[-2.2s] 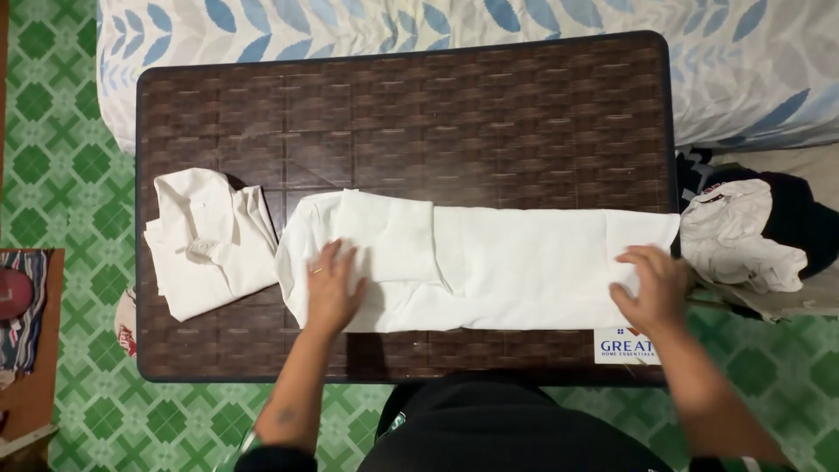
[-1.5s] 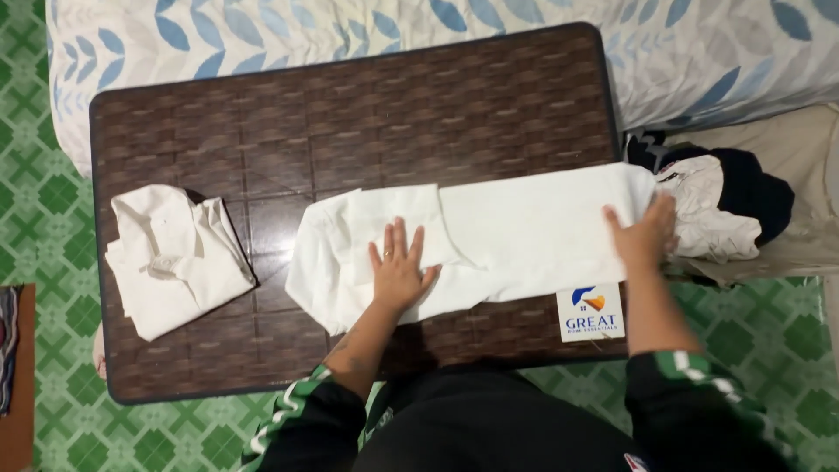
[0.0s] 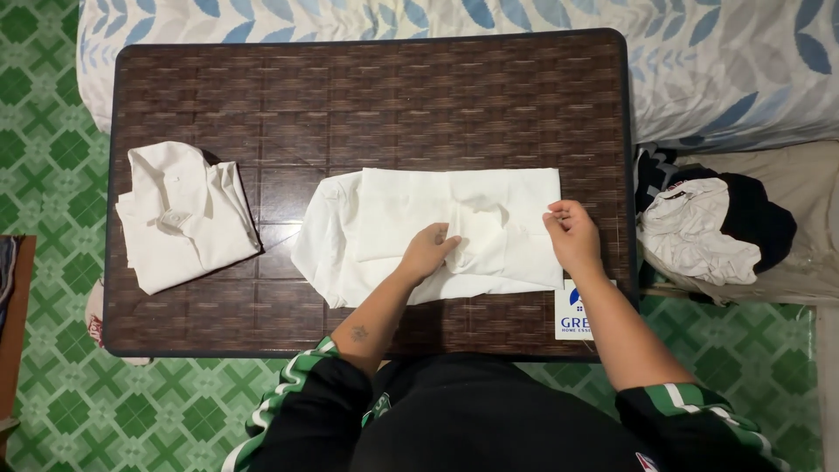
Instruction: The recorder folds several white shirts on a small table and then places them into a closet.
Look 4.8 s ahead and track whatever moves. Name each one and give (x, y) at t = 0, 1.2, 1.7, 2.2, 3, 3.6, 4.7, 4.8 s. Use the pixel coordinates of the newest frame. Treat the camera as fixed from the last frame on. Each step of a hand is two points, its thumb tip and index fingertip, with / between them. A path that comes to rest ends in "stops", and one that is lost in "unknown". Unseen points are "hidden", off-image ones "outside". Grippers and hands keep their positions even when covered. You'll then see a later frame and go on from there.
white collared shirt: (433, 236) (473, 228) (458, 229) (472, 202) (482, 213) (453, 224) (204, 209) (206, 204)
left hand: (460, 238)/(450, 231) (387, 212)/(422, 221) (407, 244)/(391, 216) (443, 131)/(462, 122) (436, 255)/(419, 221) (407, 239)/(402, 235) (171, 239)/(165, 237) (173, 233)/(169, 232)
right hand: (544, 217)/(549, 209) (525, 213)/(526, 192) (504, 227)/(522, 218) (509, 183)/(492, 149) (533, 266)/(539, 238) (480, 218)/(494, 218) (232, 211)/(253, 185) (234, 208)/(256, 186)

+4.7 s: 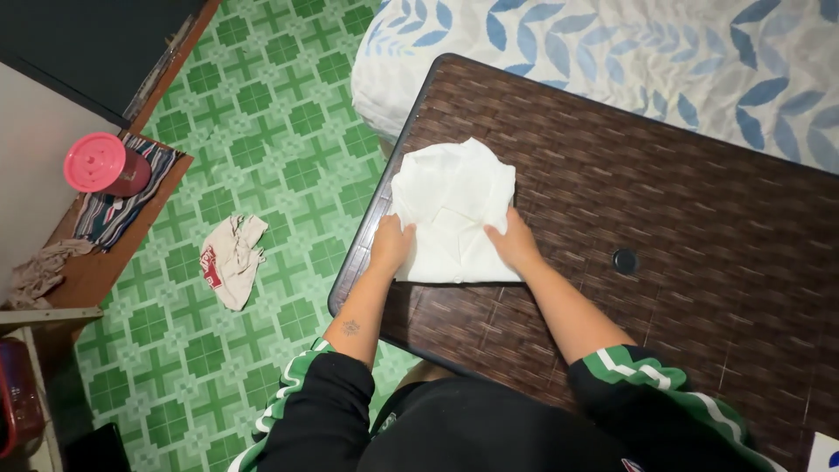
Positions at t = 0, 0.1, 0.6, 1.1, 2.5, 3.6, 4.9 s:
white collared shirt: (454, 212) (452, 207) (448, 198) (417, 193) outside outside outside
left hand: (414, 226)/(397, 219) (413, 220)/(397, 215) (419, 199)/(385, 196) (400, 189)/(384, 188) outside outside outside
right hand: (485, 228)/(504, 211) (485, 225)/(501, 212) (476, 198)/(502, 193) (447, 188)/(469, 182) outside outside outside

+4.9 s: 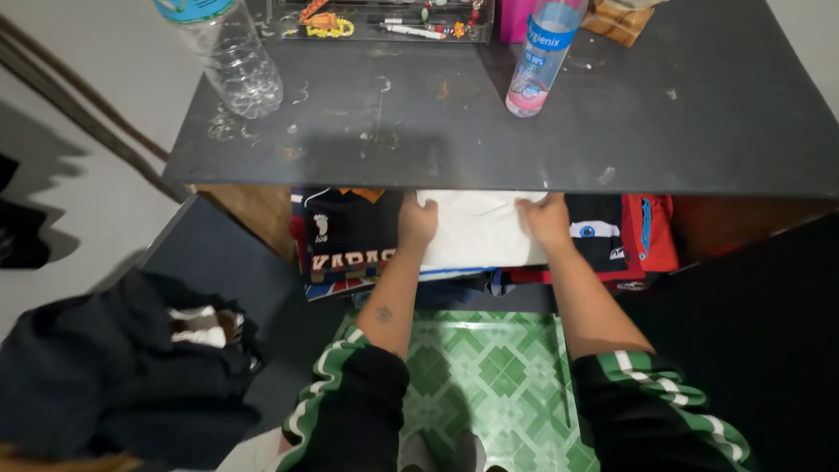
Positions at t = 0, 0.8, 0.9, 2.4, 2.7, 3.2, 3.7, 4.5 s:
white collared shirt: (480, 228) (477, 253) (472, 266) (538, 375) hidden hidden hidden hidden
left hand: (432, 202)/(418, 193) (477, 266)/(463, 230) (475, 294)/(462, 252) outside outside unknown
right hand: (524, 204)/(542, 195) (482, 264)/(500, 236) (482, 291)/(500, 259) outside outside unknown

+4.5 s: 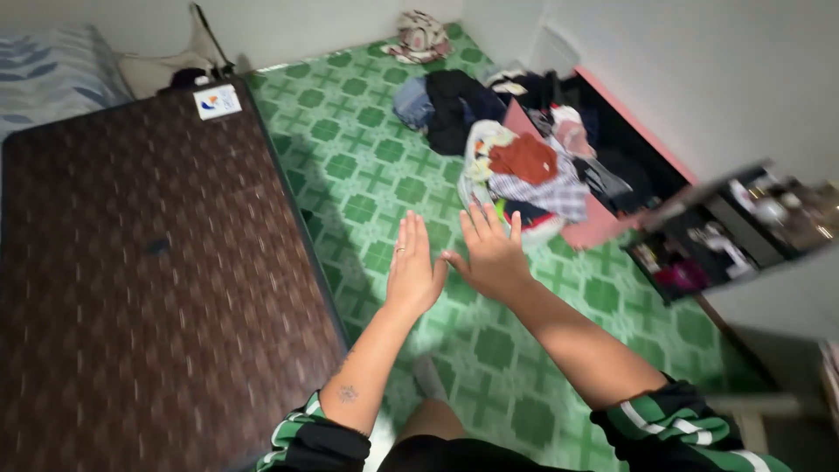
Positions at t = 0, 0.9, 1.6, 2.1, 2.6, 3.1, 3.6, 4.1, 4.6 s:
white T-shirt with black logo: hidden (216, 120) (216, 120) (216, 120) (216, 120) (239, 120) (242, 112) (206, 41) (140, 25)
left hand: (441, 262)/(418, 219) (347, 135)/(315, 110) (277, 47)/(252, 36) (227, 27)/(202, 21) (218, 50)/(202, 44) (249, 132)/(248, 136) (256, 120)/(256, 125) outside outside
right hand: (442, 254)/(463, 212) (349, 130)/(359, 102) (278, 46)/(275, 32) (228, 28)/(220, 14) (230, 42)/(215, 36) (254, 111)/(243, 112) (255, 111)/(240, 112) (224, 67)/(220, 68) (168, 44)/(156, 49)

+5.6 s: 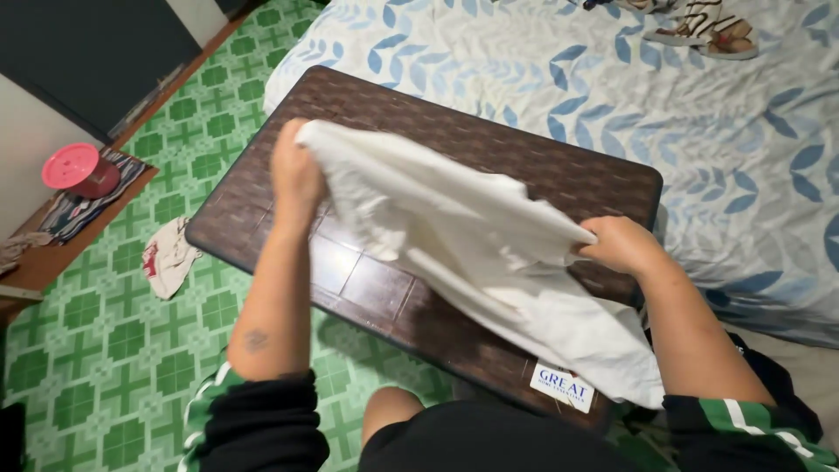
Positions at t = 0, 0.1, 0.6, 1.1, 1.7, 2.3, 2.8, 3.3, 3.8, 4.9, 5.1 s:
white T-shirt with black logo: (472, 249) (457, 241) (396, 224) (429, 215) (467, 224) (473, 222) (487, 183) (524, 39) (484, 132) (479, 249) (474, 253)
left hand: (318, 138)/(327, 138) (286, 137)/(299, 138) (253, 139)/(261, 144) (291, 147)/(297, 160) (415, 220)/(428, 214) (379, 213)/(377, 209) (292, 72)/(301, 79) outside (267, 102)/(281, 104) (357, 170)/(347, 163) (382, 147)/(372, 144)
right hand: (578, 251)/(578, 235) (572, 236)/(573, 229) (502, 229)/(517, 233) (505, 220)/(528, 207) (532, 256)/(535, 257) (536, 226)/(548, 243) (709, 165)/(719, 143) unknown

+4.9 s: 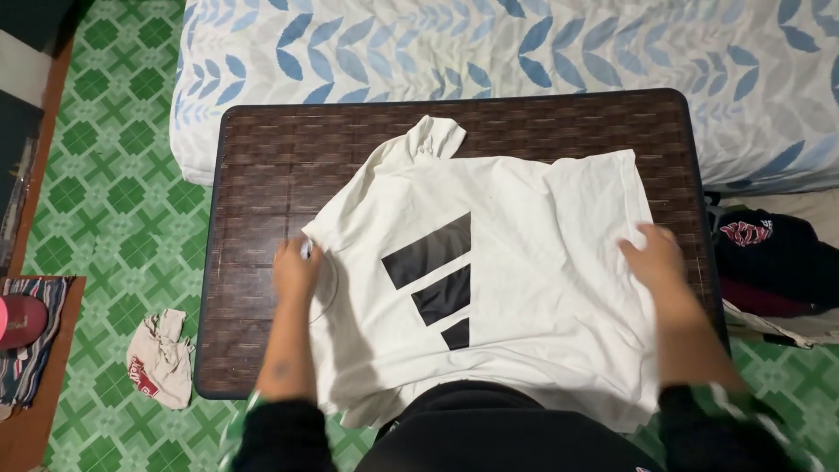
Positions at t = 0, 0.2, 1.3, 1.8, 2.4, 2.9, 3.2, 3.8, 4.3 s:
white T-shirt with black logo: (492, 275) (485, 277) (516, 69) (497, 155) (494, 175) (515, 190) (507, 181) (507, 181) (502, 190)
left hand: (319, 249)/(303, 243) (331, 203)/(317, 201) (265, 141)/(259, 124) (454, 247)/(436, 213) (409, 306)/(416, 287) (387, 330)/(384, 321) (488, 247)/(477, 215) (383, 324)/(389, 285) (364, 321)/(367, 321)
right hand: (618, 244)/(636, 229) (585, 203)/(598, 187) unknown

